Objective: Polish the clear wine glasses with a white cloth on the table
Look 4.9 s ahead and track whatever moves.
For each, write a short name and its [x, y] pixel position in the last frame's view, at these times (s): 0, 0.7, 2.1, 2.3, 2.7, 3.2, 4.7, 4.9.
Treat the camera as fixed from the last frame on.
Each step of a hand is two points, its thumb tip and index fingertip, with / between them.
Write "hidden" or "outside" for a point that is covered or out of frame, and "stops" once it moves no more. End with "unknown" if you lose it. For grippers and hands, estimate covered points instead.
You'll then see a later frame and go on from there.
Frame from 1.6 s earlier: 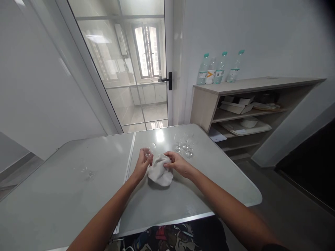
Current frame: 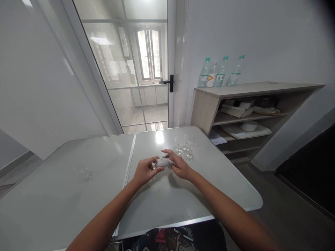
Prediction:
white cloth: [165, 162] [164, 160] [169, 160] [167, 164] [167, 163] [171, 168] [168, 159] [168, 162]

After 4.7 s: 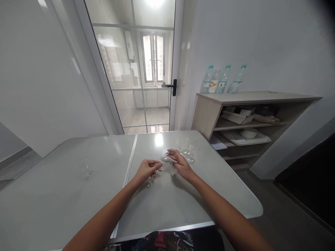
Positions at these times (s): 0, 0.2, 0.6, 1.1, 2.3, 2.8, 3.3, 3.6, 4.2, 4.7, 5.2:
white cloth: [170, 162] [169, 164] [169, 166] [170, 169] [170, 160] [167, 167] [171, 162] [167, 165] [178, 153] [173, 172] [167, 165]
left hand: [163, 164]/[162, 167] [164, 168]/[161, 167] [166, 169]/[165, 169] [165, 169]/[162, 171] [162, 165]/[160, 161] [164, 174]/[162, 162] [165, 166]/[165, 172] [168, 172]/[163, 173] [166, 171]/[163, 162] [166, 172]/[157, 163] [163, 169]/[164, 159]
right hand: [176, 167]/[168, 152] [177, 169]/[168, 149] [176, 169]/[164, 160] [176, 171]/[165, 154] [177, 166]/[172, 147] [175, 172]/[164, 152] [178, 168]/[170, 148] [176, 171]/[164, 153] [182, 158]/[181, 145] [174, 164]/[167, 157] [173, 160]/[167, 160]

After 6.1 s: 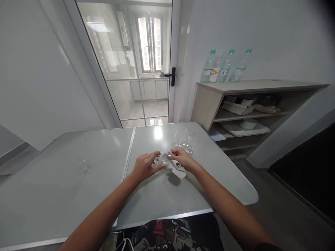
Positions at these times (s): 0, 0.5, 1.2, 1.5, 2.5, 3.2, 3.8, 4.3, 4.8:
white cloth: [176, 167] [162, 152] [160, 155] [174, 161] [169, 160] [170, 160] [167, 159] [165, 155] [165, 160]
clear wine glass: [163, 161] [156, 155] [158, 159] [167, 162] [159, 164] [162, 159] [160, 158] [157, 159] [162, 163]
left hand: [164, 166]/[160, 156] [153, 148]/[154, 152] [158, 163]/[159, 153] [163, 167]/[161, 159] [161, 158]/[160, 160] [162, 162]/[159, 157] [161, 163]/[160, 157] [157, 155]/[158, 156] [160, 168]/[161, 167]
right hand: [167, 158]/[169, 160] [169, 152]/[165, 148] [162, 161]/[156, 156] [171, 150]/[168, 155] [170, 156]/[166, 145] [168, 151]/[165, 146] [167, 151]/[165, 146] [170, 155]/[166, 149] [162, 159]/[159, 154]

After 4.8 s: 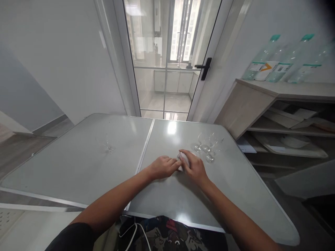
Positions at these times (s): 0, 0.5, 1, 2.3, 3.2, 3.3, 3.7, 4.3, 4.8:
white cloth: [183, 161] [188, 164] [183, 162] [181, 168] [181, 164] [184, 164] [180, 161] [178, 160] [190, 148]
clear wine glass: [179, 163] [181, 154] [180, 159] [177, 144] [177, 144] [176, 144] [175, 144] [172, 149] [175, 147]
left hand: [176, 167]/[177, 166] [178, 153]/[171, 152] [176, 167]/[176, 164] [174, 151]/[176, 146] [172, 152]/[171, 145] [171, 152]/[171, 145] [172, 151]/[171, 143] [173, 155]/[168, 143] [171, 153]/[168, 144]
right hand: [181, 159]/[178, 153] [192, 152]/[188, 145] [184, 159]/[179, 153] [178, 160]/[173, 163] [179, 159]/[175, 157] [182, 156]/[175, 159] [180, 158]/[175, 155] [180, 151]/[175, 151] [191, 151]/[190, 145]

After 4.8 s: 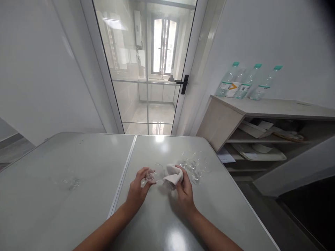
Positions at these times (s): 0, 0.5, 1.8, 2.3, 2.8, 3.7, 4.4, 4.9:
white cloth: [173, 175] [170, 184] hidden hidden hidden [160, 188] [161, 190] [161, 195]
clear wine glass: [156, 175] [163, 185] [170, 163] stops
clear wine glass: [69, 182] [69, 182] [69, 182] [69, 182] [69, 182] [69, 182] [73, 169] [134, 180]
left hand: [153, 182]/[149, 170] [158, 187]/[161, 177] [157, 178]/[155, 168] [149, 173]/[150, 171] [145, 172]/[147, 170] [43, 169]/[20, 170] [88, 162]/[68, 163] [143, 177]/[139, 168]
right hand: [174, 179]/[173, 170] [171, 187]/[168, 175] [173, 186]/[169, 169] [174, 183]/[171, 168] [174, 182]/[171, 168] [167, 188]/[165, 191] [166, 184]/[165, 183] [166, 187]/[166, 187]

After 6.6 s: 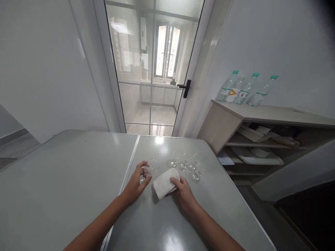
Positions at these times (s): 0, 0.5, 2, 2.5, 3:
clear wine glass: [146, 174] [158, 184] [161, 190] [159, 191] [162, 185]
left hand: [150, 176]/[148, 164] [156, 192]/[158, 178] [155, 195]/[159, 184] [157, 195]/[160, 184] [157, 193]/[160, 181]
right hand: [172, 177]/[169, 177] [170, 189]/[167, 182] [170, 178]/[166, 171] [169, 183]/[165, 170] [171, 182]/[168, 170]

